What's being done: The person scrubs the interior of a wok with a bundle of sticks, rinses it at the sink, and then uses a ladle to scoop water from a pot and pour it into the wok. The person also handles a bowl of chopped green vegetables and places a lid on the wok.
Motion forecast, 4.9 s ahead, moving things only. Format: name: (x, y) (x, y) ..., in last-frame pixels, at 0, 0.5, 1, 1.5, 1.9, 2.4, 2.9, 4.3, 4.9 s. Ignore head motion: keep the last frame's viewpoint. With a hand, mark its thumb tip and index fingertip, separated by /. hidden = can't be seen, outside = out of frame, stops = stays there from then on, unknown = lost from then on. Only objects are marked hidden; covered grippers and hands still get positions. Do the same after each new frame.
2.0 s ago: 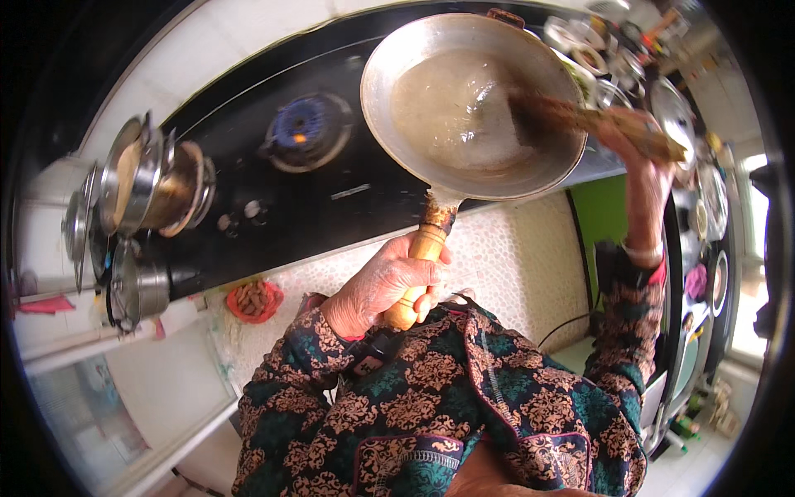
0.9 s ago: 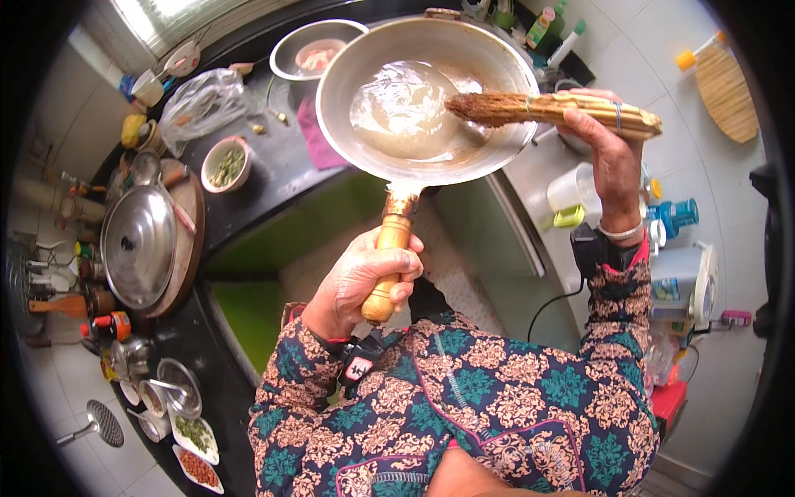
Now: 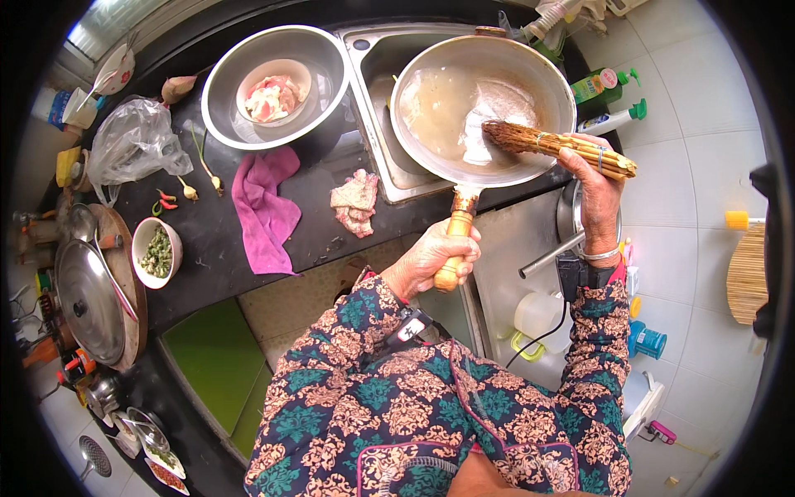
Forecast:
metal wok with wooden handle: (482, 112) (475, 96) (488, 73) (458, 61) (456, 53) (487, 82) (499, 111) (428, 79) (406, 83)
bamboo stick wok brush: (559, 148) (542, 128) (538, 125) (441, 132) (441, 132) (441, 132) (441, 132) (458, 141) (512, 163)
steel water ladle: (575, 231) (575, 231) (575, 231) (575, 231) (578, 224) (602, 224) (623, 171) (549, 234) (549, 234)
left hand: (478, 242)/(478, 234) (475, 248)/(480, 239) (465, 252)/(481, 241) (383, 226)/(385, 213) (367, 206)/(366, 191) (389, 216)/(390, 204) (392, 236)/(396, 223) (325, 280)/(330, 260) (330, 291)/(332, 268)
right hand: (567, 148)/(574, 133) (537, 129)/(546, 112) (515, 137)/(528, 107) (569, 162)/(567, 142) (550, 243)/(574, 234) (599, 250)/(593, 257) (614, 255)/(605, 231) (493, 203)/(523, 168) (526, 177)/(527, 158)

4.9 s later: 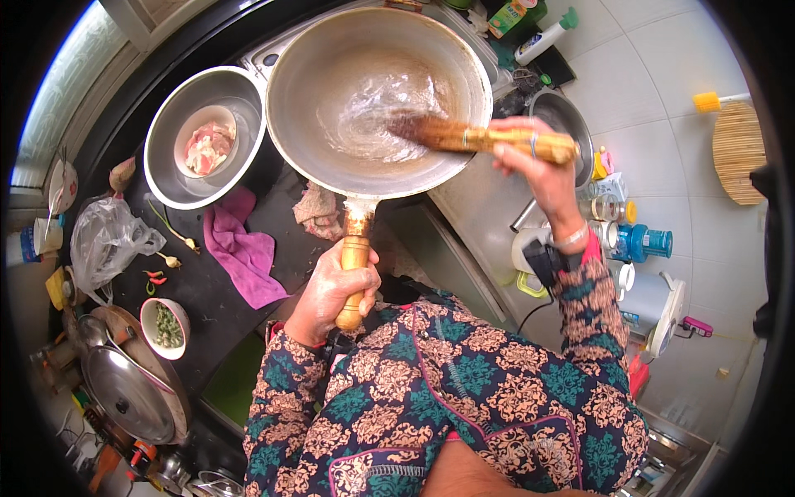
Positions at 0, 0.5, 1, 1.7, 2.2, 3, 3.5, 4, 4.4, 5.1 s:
metal wok with wooden handle: (379, 103) (355, 110) (352, 124) (297, 152) (232, 197) (284, 259) (248, 442) (374, 489) (402, 476) (389, 467)
bamboo stick wok brush: (482, 138) (438, 98) (458, 102) (402, 127) (275, 211) (487, 180) (342, 63) (182, 173) (251, 400) (387, 414)
left hand: (377, 276)/(372, 259) (376, 278)/(371, 260) (400, 270)/(398, 253) (417, 250)/(426, 232) (395, 263)/(418, 232) (375, 372)/(362, 353) (399, 441)/(383, 437) (446, 397)/(428, 396) (431, 400)/(424, 402) (436, 397)/(424, 394)
right hand: (495, 147)/(493, 129) (441, 85)/(440, 76) (491, 95)/(486, 82) (447, 101)/(443, 68) (362, 144)/(349, 101) (541, 114)/(531, 78) (346, 63)/(340, 52) (193, 122)/(166, 108) (245, 356)/(209, 370) (376, 361)/(335, 378)

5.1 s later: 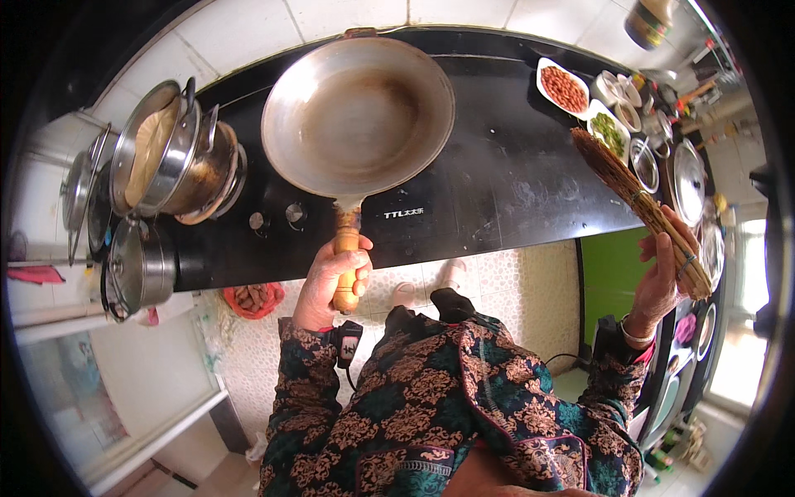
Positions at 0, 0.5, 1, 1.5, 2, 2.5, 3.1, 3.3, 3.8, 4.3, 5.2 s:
metal wok with wooden handle: (358, 118) outside stops
bamboo stick wok brush: (643, 209) (687, 316) (706, 364) (720, 398) (715, 386) (719, 397) stops
steel water ladle: (613, 405) (613, 405) (613, 405) (613, 405) (613, 405) (613, 405) (696, 443) (715, 425) (696, 366) (683, 369) (716, 374)
left hand: (360, 253)/(366, 245) (300, 235)/(350, 221) (534, 273)/(538, 278) (618, 297)/(609, 300) (680, 319)/(671, 322) (692, 351)/(683, 351) (691, 359)/(684, 360) (693, 358)/(686, 359) (695, 364)/(689, 364) (696, 364)/(690, 364) (692, 371)/(686, 371)
right hand: (665, 234)/(674, 215) (683, 332)/(691, 323) (675, 382)/(675, 375) (667, 402)/(672, 403) (677, 387)/(678, 386) (676, 419)/(684, 416) (681, 450)/(688, 454) (699, 432)/(696, 440) (684, 387)/(687, 387) (673, 383)/(671, 386) (707, 392)/(707, 394)

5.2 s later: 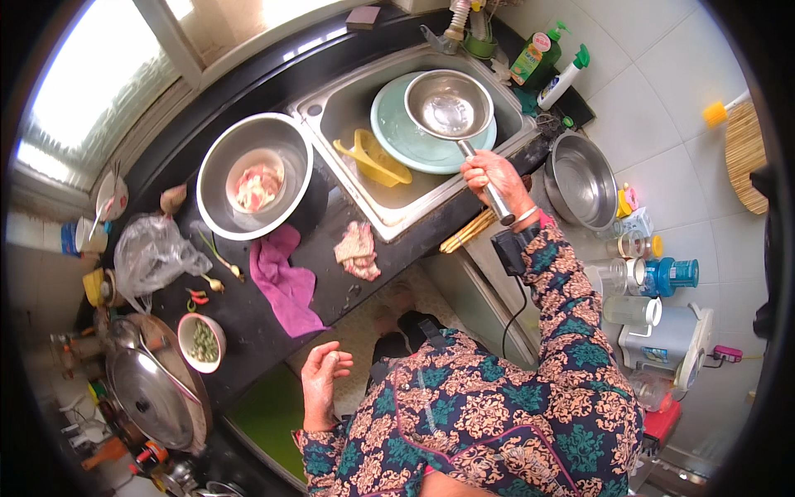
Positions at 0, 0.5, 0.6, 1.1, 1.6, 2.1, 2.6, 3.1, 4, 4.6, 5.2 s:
steel water ladle: (448, 104) (342, 58) (302, 87) (232, 312) (270, 455) (294, 485) (283, 487) (279, 487) outside outside (273, 151)
left hand: (334, 351)/(337, 342) (322, 371)/(324, 362) (329, 382)/(331, 373) (369, 433)/(367, 424) outside/(401, 492) outside outside outside outside outside/(382, 492) (337, 440)/(334, 424)
right hand: (471, 154)/(475, 154) (382, 224)/(359, 199) (353, 256)/(331, 230) (312, 444)/(293, 432) outside outside outside outside outside outside (347, 439)/(334, 403)

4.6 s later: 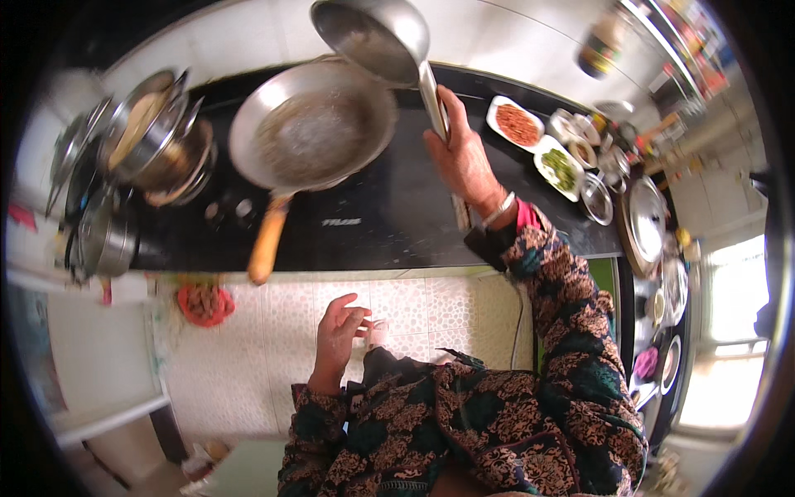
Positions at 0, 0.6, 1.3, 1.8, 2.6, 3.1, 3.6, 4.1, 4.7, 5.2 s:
metal wok with wooden handle: (313, 127) (313, 127) (313, 127) (313, 127) (313, 127) (313, 127) (313, 127) (313, 127) (313, 127) (463, 85)
steel water ladle: (371, 37) (647, 361) (655, 421) (641, 397) (644, 384) (663, 380) (668, 344) (645, 288) (552, 131) (507, 84)
left hand: (358, 311)/(357, 298) (535, 335)/(530, 331) (606, 332)/(601, 329) (618, 344)/(613, 339) (621, 340)/(615, 336) (615, 332)/(609, 329) (588, 295)/(584, 291) (504, 277)/(502, 274) (422, 154)/(441, 165) (463, 161)/(470, 164)
right hand: (430, 141)/(439, 97) (615, 389)/(615, 385) (633, 425)/(632, 429) (625, 409)/(627, 412) (634, 394)/(632, 397) (648, 401)/(647, 402) (650, 392)/(650, 383) (639, 365)/(638, 350) (600, 218)/(582, 201) (559, 135)/(547, 129)

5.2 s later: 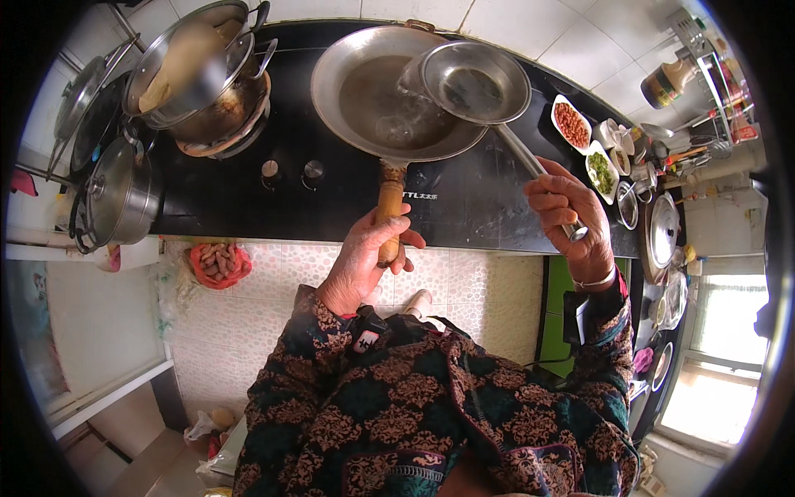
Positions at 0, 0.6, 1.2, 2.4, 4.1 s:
metal wok with wooden handle: (396, 94) (410, 78) (410, 78) (410, 78) hidden
steel water ladle: (475, 83) (503, 60) (496, 38) (600, 335) (578, 413)
left hand: (398, 216)/(412, 209) (323, 174)/(306, 156) (322, 166)/(307, 148) (472, 338)/(470, 324) (566, 336)/(562, 326)
right hand: (550, 175)/(532, 157) (582, 157)/(565, 139) (560, 144)/(555, 120) (568, 380)/(565, 367) (567, 420)/(565, 424)

